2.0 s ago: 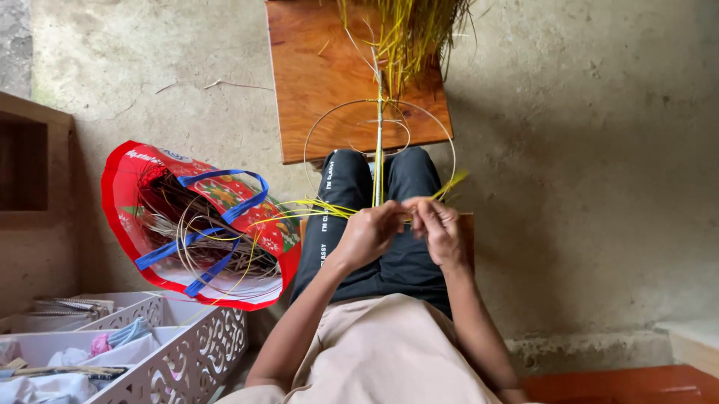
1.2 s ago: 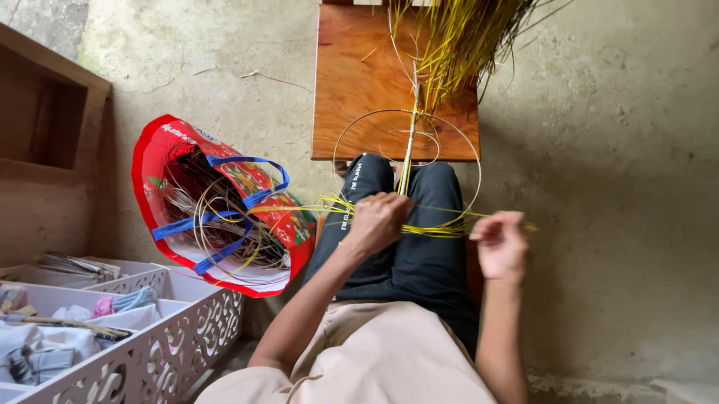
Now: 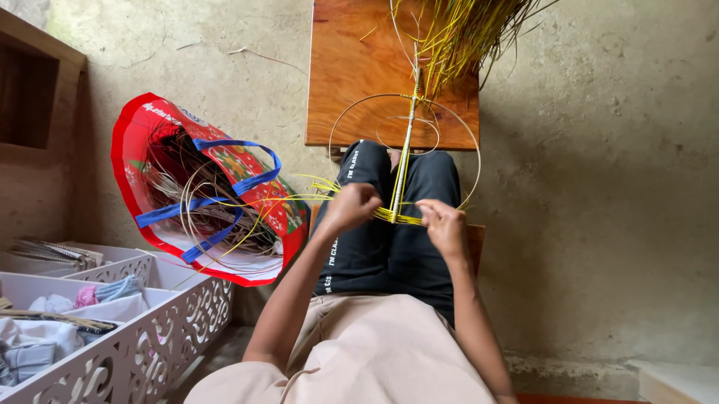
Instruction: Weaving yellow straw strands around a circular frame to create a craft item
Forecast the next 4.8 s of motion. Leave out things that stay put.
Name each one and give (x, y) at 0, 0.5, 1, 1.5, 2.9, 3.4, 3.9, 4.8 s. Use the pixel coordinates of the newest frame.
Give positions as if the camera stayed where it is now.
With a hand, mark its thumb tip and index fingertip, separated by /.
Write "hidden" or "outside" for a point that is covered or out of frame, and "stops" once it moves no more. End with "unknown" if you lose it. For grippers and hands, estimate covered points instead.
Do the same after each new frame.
yellow straw strand: (407, 203) (407, 207) (403, 205) (395, 201) (391, 194) (414, 190) (428, 166) (473, 196)
left hand: (378, 200)/(377, 203) (391, 202)/(391, 200) (394, 206)/(394, 202) (382, 202)/(379, 200) (395, 197)/(391, 195) (339, 171)/(354, 172) (414, 177)/(421, 175) (406, 229)/(395, 234)
right hand: (421, 206)/(414, 204) (416, 207)/(416, 213) (412, 207)/(412, 213) (407, 206)/(405, 205) (411, 205)/(406, 201) (472, 187)/(466, 180) (407, 194)/(409, 199) (538, 162)/(527, 159)

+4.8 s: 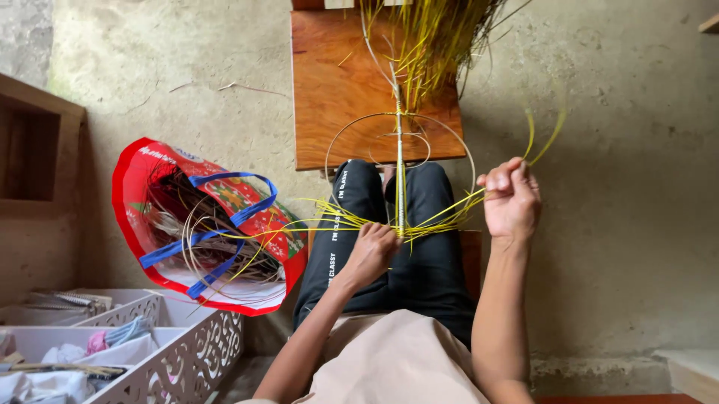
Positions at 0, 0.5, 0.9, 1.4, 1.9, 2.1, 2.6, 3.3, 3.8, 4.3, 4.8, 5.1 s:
circular weaving frame with yellow straw: (400, 174) (387, 184) (388, 185) (389, 183) (386, 165) (382, 169) (394, 159) (388, 169) stops
yellow straw strand: (463, 203) (516, 195) (543, 202) (568, 211) (403, 174) (386, 170) (357, 153) (352, 156) (349, 175) (354, 190) (365, 193) (482, 221)
left hand: (402, 242)/(392, 248) (385, 235)/(376, 241) (378, 235)/(371, 242) (375, 235)/(371, 239) (383, 199)/(396, 202) (378, 194)/(387, 210) (353, 173)/(364, 186) (357, 176)/(368, 185) (304, 184)/(315, 179) (355, 216)/(358, 206) (382, 226)/(379, 224) (382, 222)/(376, 221)
right hand: (521, 165)/(510, 163) (605, 168)/(599, 163) (649, 185)/(645, 179) (686, 195)/(685, 196) (437, 211)/(426, 193) (413, 232)/(403, 223) (401, 236)/(401, 236) (396, 232)/(398, 217) (389, 216)/(388, 216) (393, 220)/(392, 220) (395, 226)/(395, 226) (536, 213)/(540, 213)

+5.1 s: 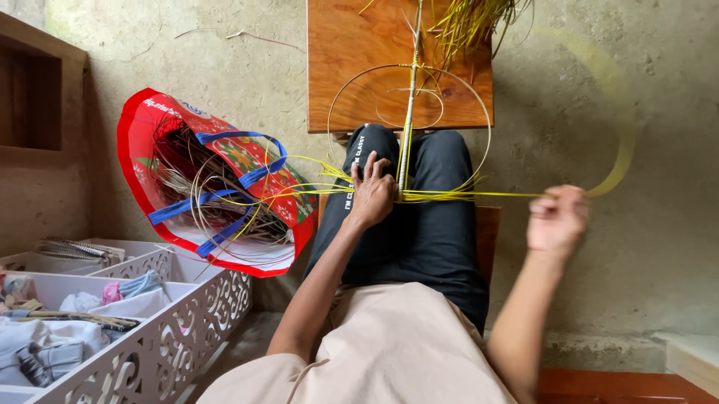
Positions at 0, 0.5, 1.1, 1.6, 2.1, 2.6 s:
circular weaving frame with yellow straw: (407, 132) (409, 130) (408, 118) (412, 110) (413, 112) (410, 130)
yellow straw strand: hidden hidden hidden hidden (478, 22) (508, 40)
left hand: (398, 189)/(392, 188) (405, 188)/(399, 181) (390, 166)/(390, 155) (400, 156)/(403, 145) (399, 155)/(402, 145) (445, 166)/(448, 152)
right hand: (568, 190)/(572, 190) (501, 128)/(500, 123) (469, 68)/(467, 62) (471, 35)/(472, 34) (471, 41)/(467, 45) (447, 173)/(444, 188)

